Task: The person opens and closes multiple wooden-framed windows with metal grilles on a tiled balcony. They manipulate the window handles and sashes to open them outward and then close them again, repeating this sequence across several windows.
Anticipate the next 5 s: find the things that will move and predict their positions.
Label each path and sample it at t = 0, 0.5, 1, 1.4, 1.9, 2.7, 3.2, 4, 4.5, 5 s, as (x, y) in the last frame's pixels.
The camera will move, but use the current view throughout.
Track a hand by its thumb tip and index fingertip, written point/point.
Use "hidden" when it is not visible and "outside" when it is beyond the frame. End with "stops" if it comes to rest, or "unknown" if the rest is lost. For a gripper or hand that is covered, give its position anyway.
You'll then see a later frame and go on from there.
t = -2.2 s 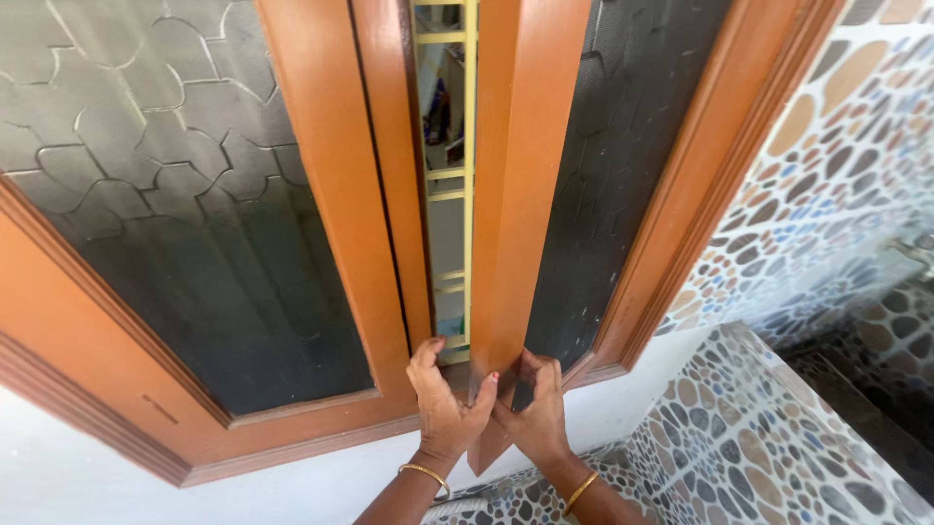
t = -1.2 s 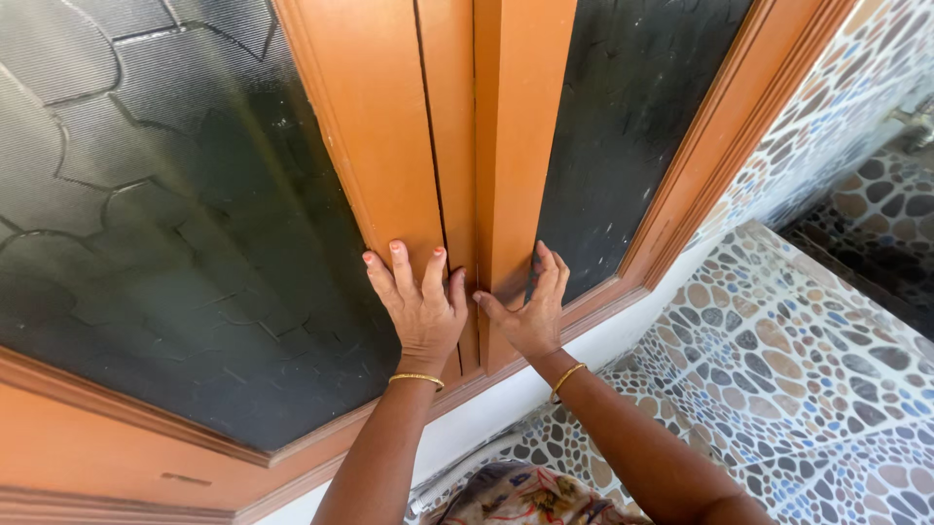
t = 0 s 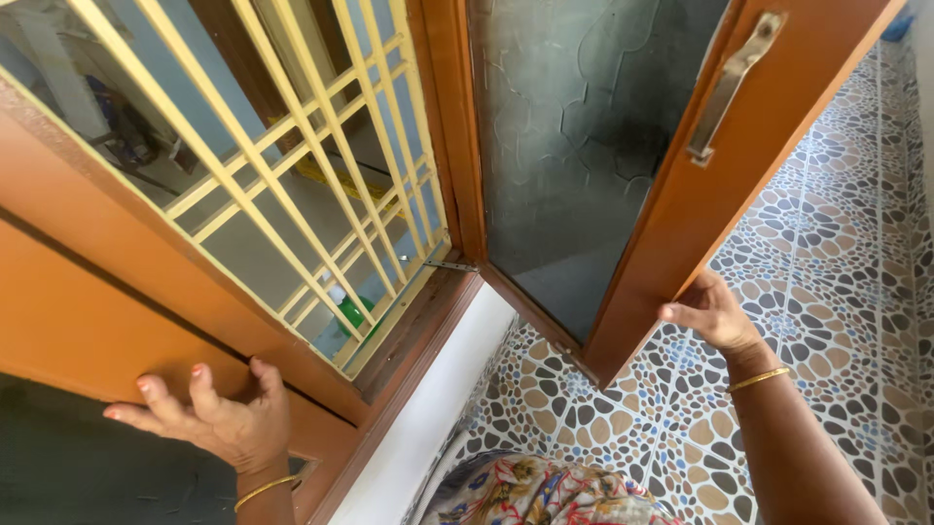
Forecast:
wood-framed frosted glass window sash: (584, 153) (616, 119) (603, 122) (598, 125) (568, 131) (568, 131) hidden hidden hidden hidden
wood-framed frosted glass window sash: (102, 437) (134, 466) (169, 502) (167, 507) outside outside outside outside outside outside
left hand: (247, 369)/(195, 358) (248, 377)/(198, 362) (263, 408)/(217, 392) (265, 429)/(218, 422) (311, 452)/(261, 460) outside outside outside outside outside
right hand: (666, 310)/(655, 269) (724, 162)/(739, 150) (713, 118)/(731, 113) (688, 122)/(724, 95) (544, 208)/(550, 195) outside outside outside outside outside

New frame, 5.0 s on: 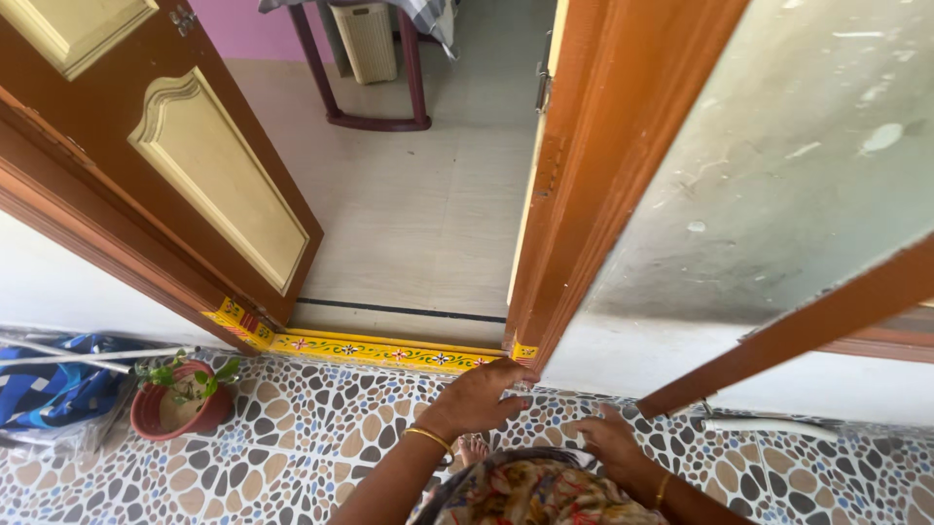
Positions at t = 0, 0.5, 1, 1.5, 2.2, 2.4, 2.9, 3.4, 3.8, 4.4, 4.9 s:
brown and cream door leaf with sliding bolt: (540, 139) (540, 139) (540, 139) (540, 139) (503, 165) (492, 154) (444, 125) (444, 115) (420, 121) (410, 177) (417, 186)
left hand: (527, 405)/(537, 378) (451, 330)/(464, 300) (390, 272)/(410, 251) (351, 193)/(376, 175) (385, 142)/(409, 133) (397, 136)/(423, 109) (372, 142)/(394, 98) (372, 164)/(381, 128) (368, 181)/(375, 134) (382, 209)/(373, 138) (387, 219)/(385, 148)
right hand: (576, 425)/(597, 408) (473, 311)/(471, 297) (422, 243)/(424, 237) (431, 190)/(437, 184) (458, 127)/(479, 100) (446, 127)/(464, 100) (394, 131)/(401, 113) (377, 170)/(388, 137) (367, 178)/(377, 136) (386, 185)/(383, 139) (396, 197)/(395, 149)

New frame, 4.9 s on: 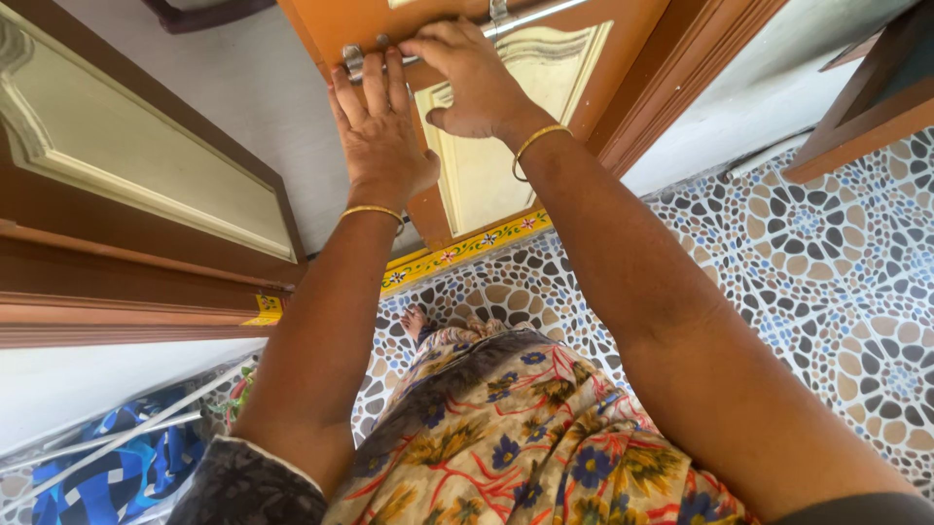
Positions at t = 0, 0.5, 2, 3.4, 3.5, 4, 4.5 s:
brown and cream door leaf with sliding bolt: (504, 80) (520, 18) hidden (412, 22) (421, 30) outside outside
brown and cream door leaf with pull handle: (124, 146) (124, 146) outside outside outside outside outside
left hand: (428, 154)/(387, 52) (389, 210)/(396, 159) (152, 1)/outside (228, 79)/outside (230, 81)/outside (224, 92)/(161, 2) (215, 93)/(158, 13)
right hand: (432, 118)/(406, 47) (456, 140)/(425, 106) (176, 40)/(136, 18) (248, 209)/(245, 183) (299, 166)/(302, 144) (369, 154)/(348, 108) (362, 146)/(342, 91)

